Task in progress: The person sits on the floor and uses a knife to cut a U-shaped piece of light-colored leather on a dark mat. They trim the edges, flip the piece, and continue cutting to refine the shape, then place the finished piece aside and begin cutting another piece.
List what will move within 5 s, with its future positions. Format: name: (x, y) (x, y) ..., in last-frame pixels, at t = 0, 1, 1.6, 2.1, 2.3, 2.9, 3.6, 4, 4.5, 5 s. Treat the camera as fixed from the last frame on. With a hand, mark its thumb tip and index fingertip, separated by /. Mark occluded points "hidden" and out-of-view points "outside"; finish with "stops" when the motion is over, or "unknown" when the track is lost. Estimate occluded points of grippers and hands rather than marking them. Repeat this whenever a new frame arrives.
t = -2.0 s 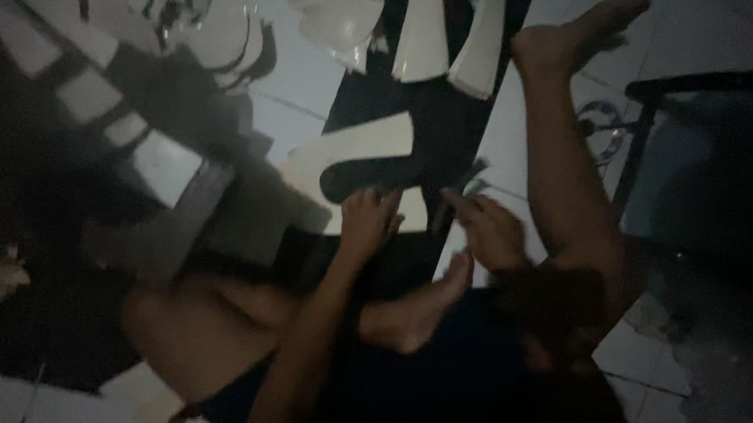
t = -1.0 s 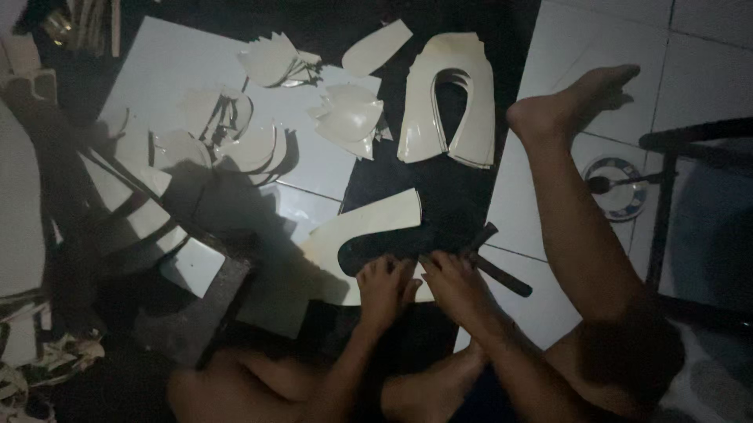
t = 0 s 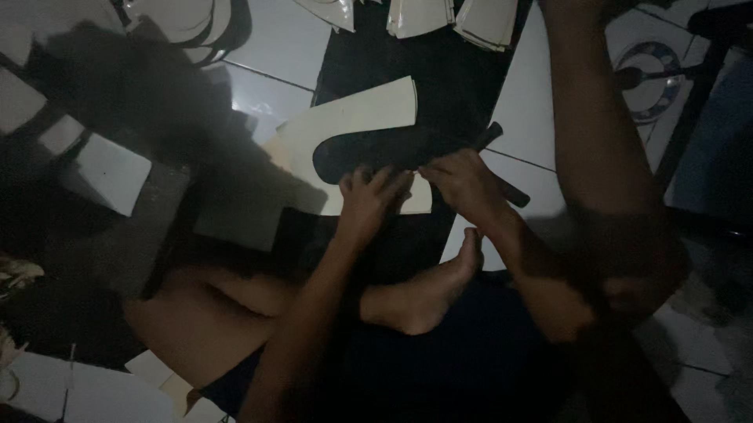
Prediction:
U-shaped cream leather piece: (306, 136) (317, 138) (310, 141) (309, 139) (311, 139) (312, 142) (314, 140) (320, 139) stops
small dark hammer: (493, 174) (474, 151) (460, 151) (453, 150) (449, 152) (446, 156) (444, 156) (441, 160) (433, 164) (434, 163)
left hand: (406, 197)/(409, 171) (408, 163)/(417, 145) (408, 168)/(417, 146) (408, 163)/(411, 153) (407, 164)/(413, 150) (405, 170)/(403, 164) (398, 173)/(401, 161) (395, 175)/(399, 165) (395, 177)/(397, 169) (385, 178)/(391, 169)
right hand: (431, 177)/(419, 170) (474, 171)/(485, 156) (445, 154)/(444, 139) (444, 166)/(441, 143) (435, 160)/(430, 136) (436, 171)/(445, 168) (429, 165)/(429, 148) (431, 173)/(427, 154) (420, 174)/(416, 156) (422, 173)/(414, 152)

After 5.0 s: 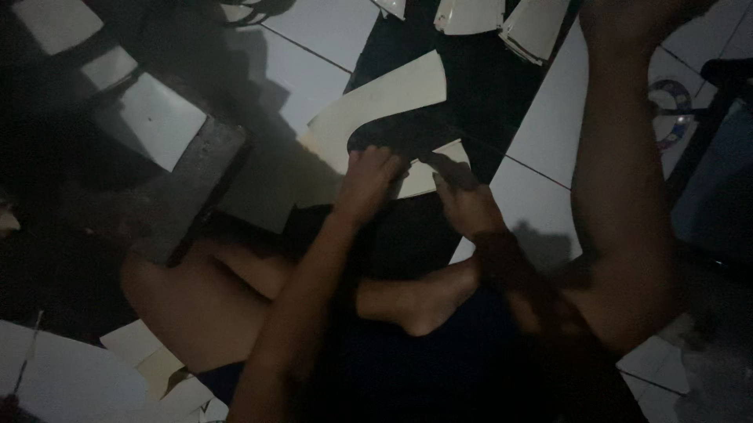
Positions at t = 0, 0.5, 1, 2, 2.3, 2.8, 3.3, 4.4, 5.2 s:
U-shaped cream leather piece: (337, 129) (337, 130) (350, 136) (353, 138) (354, 137) (355, 135) (359, 132) (363, 125) (383, 123)
small dark hammer: (451, 170) (441, 174) (474, 156) (461, 168) (459, 170) (456, 174) (452, 177) (473, 170) (471, 164)
left hand: (395, 177)/(402, 169) (399, 177)/(401, 169) (423, 165)/(427, 155) (422, 174)/(418, 164) (417, 178)/(414, 164) (416, 177)/(411, 170) (411, 180)/(405, 170) (412, 179)/(408, 167) (425, 173)/(427, 167)
right hand: (438, 178)/(431, 157) (431, 182)/(439, 178) (461, 163)/(462, 159) (445, 169)/(441, 148) (447, 175)/(452, 166) (438, 177)/(438, 160) (437, 180)/(432, 159) (460, 178)/(462, 169) (452, 170)/(455, 151)

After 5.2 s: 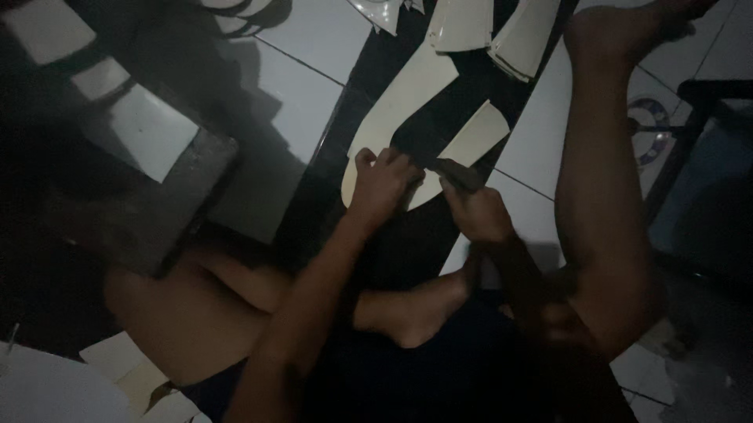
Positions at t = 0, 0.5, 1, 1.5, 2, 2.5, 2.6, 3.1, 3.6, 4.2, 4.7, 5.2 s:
U-shaped cream leather piece: (373, 134) (373, 134) (374, 133) (373, 134) (370, 145) (375, 141) (376, 142) (375, 138) (377, 138) (406, 213) (420, 205) (429, 209)
small dark hammer: (459, 174) (450, 182) (452, 182) (451, 183) (453, 182) (458, 180) (452, 183) (451, 189) (452, 188) (448, 192) (469, 185) (457, 193)
left hand: (414, 183)/(416, 177) (415, 184)/(413, 174) (411, 185)/(414, 178) (409, 185)/(409, 175) (421, 182)/(417, 171) (411, 190)/(417, 186) (411, 191)/(420, 185) (412, 190)/(412, 179) (411, 191)/(414, 183) (408, 191)/(410, 180) (409, 189)/(400, 180) (421, 193)/(415, 178)
right hand: (441, 180)/(443, 162) (438, 190)/(443, 180) (439, 188)/(445, 183) (438, 187)/(439, 172) (436, 187)/(440, 174) (442, 182)/(445, 169) (439, 193)/(439, 174) (440, 195)/(449, 189) (436, 189)/(431, 167) (430, 200)/(423, 177) (455, 194)/(450, 173) (445, 199)/(445, 182)

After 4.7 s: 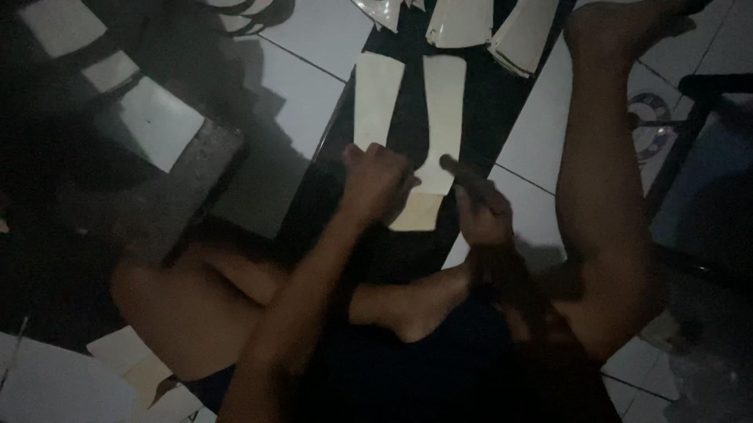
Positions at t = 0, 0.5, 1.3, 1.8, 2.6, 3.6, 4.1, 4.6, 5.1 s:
U-shaped cream leather piece: (424, 202) (433, 206) (425, 209) (423, 207) (458, 147) (456, 152) stops
small dark hammer: (473, 182) (461, 190) (450, 195) (448, 197) (459, 171) (453, 177) (455, 178) (454, 186) (456, 184)
left hand: (413, 186)/(404, 177) (425, 190)/(418, 175) (408, 192)/(414, 187) (400, 197)/(405, 189) (430, 173)/(422, 161) (415, 183)/(418, 173) (410, 184)/(412, 177) (415, 182)/(411, 170) (403, 184)/(408, 179)
right hand: (459, 190)/(454, 170) (449, 196)/(448, 180) (439, 206)/(435, 180) (437, 203)/(448, 204) (446, 178)/(444, 160) (441, 187)/(450, 187) (439, 188)/(443, 176) (436, 190)/(437, 182) (440, 188)/(431, 174)

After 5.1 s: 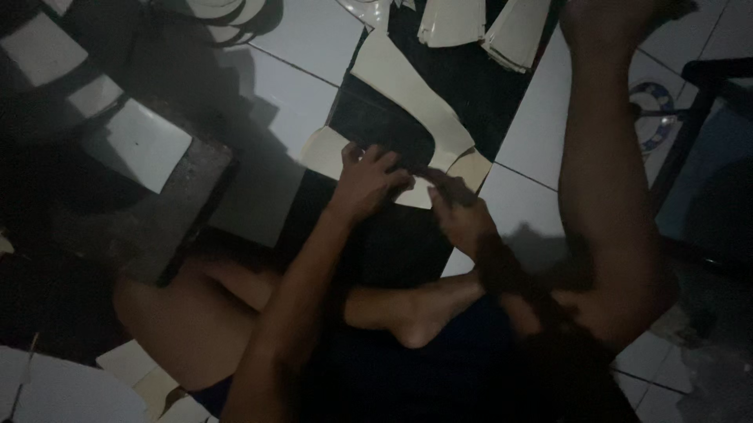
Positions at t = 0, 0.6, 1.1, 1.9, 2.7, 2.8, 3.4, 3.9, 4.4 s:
U-shaped cream leather piece: (454, 154) (455, 149) (454, 150) (473, 137) stops
small dark hammer: (452, 187) (445, 182) (435, 187) (482, 181) (478, 176) (461, 182) (474, 178) (453, 185) (450, 181)
left hand: (399, 187)/(404, 182) (397, 188)/(399, 174) (401, 189)/(399, 165) (427, 183)/(426, 170) (408, 182)/(412, 177) (410, 184)/(411, 178) (410, 184)/(412, 176) (408, 187)/(401, 175) (399, 187)/(402, 182)
right hand: (436, 191)/(426, 176) (431, 192)/(431, 180) (422, 196)/(428, 194) (463, 183)/(461, 167) (457, 180)/(457, 175) (448, 188)/(450, 173) (450, 180)/(454, 175) (437, 191)/(439, 176) (435, 190)/(437, 177)

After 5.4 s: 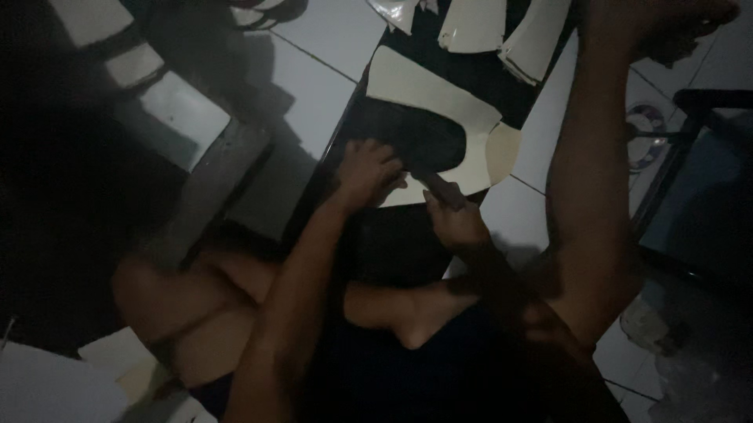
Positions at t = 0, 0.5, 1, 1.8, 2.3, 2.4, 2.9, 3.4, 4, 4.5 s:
small dark hammer: (440, 188) (443, 194) (448, 191) (438, 187) (417, 185) (415, 188) (405, 184) (395, 182) (385, 179) (429, 175)
left hand: (405, 183)/(399, 170) (390, 190)/(390, 172) (387, 188)/(392, 178) (381, 182)/(377, 170) (372, 182)/(363, 172) (379, 180)/(370, 169) (370, 182)/(361, 170) (371, 183)/(356, 176) (365, 192)/(345, 176) (367, 199)/(346, 177)
right hand: (430, 197)/(433, 181) (432, 199)/(439, 197) (428, 191)/(426, 176) (415, 185)/(415, 180) (407, 198)/(413, 199) (403, 193)/(407, 178) (397, 196)/(399, 183) (388, 196)/(395, 186) (376, 189)/(377, 174) (404, 181)/(409, 187)

